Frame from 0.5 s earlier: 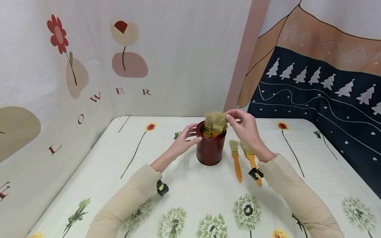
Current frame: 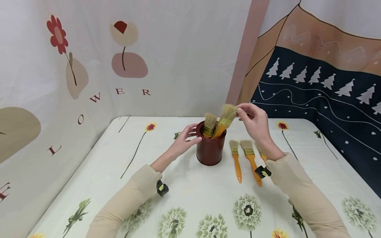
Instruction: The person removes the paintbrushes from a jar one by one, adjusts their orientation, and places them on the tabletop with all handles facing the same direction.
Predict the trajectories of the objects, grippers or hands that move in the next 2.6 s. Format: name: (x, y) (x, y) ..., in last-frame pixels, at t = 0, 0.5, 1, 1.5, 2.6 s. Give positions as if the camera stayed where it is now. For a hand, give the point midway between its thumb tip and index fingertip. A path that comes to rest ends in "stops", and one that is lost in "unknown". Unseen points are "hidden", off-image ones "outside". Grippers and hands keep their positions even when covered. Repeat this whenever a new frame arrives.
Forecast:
orange-handled paintbrush: (223, 124) (232, 116) (245, 112) (254, 114) (271, 131)
right hand: (233, 108) (248, 99) (263, 94) (271, 96) (274, 107)

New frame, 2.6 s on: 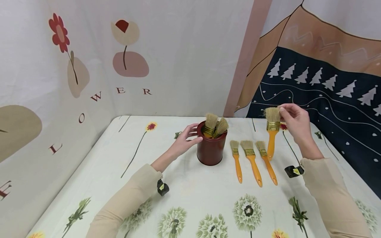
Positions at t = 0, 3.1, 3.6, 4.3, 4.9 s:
orange-handled paintbrush: (273, 132) (284, 160) stops
right hand: (275, 108) (278, 137) (266, 130) (242, 130) (225, 128)

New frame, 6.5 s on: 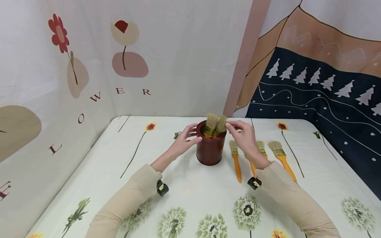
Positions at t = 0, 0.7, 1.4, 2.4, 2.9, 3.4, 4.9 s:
orange-handled paintbrush: (220, 129) (223, 126) (233, 117) (258, 114) (264, 119) (272, 123) (299, 146)
right hand: (222, 124) (233, 116) (249, 106) (276, 99) (279, 103) (285, 106) (294, 121)

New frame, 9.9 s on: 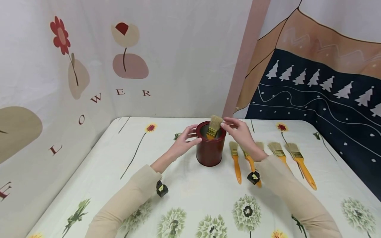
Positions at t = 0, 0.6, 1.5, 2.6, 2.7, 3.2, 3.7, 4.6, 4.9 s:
orange-handled paintbrush: (212, 133) (212, 133) (216, 133) (224, 122) (226, 120) (235, 114) (249, 111) (264, 124) (272, 126)
right hand: (218, 121) (216, 122) (219, 119) (233, 107) (235, 106) (251, 97) (266, 94) (276, 105) (281, 106)

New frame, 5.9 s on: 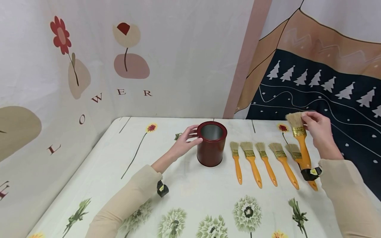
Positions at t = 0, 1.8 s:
orange-handled paintbrush: (301, 139) (319, 160)
right hand: (297, 113) (313, 141)

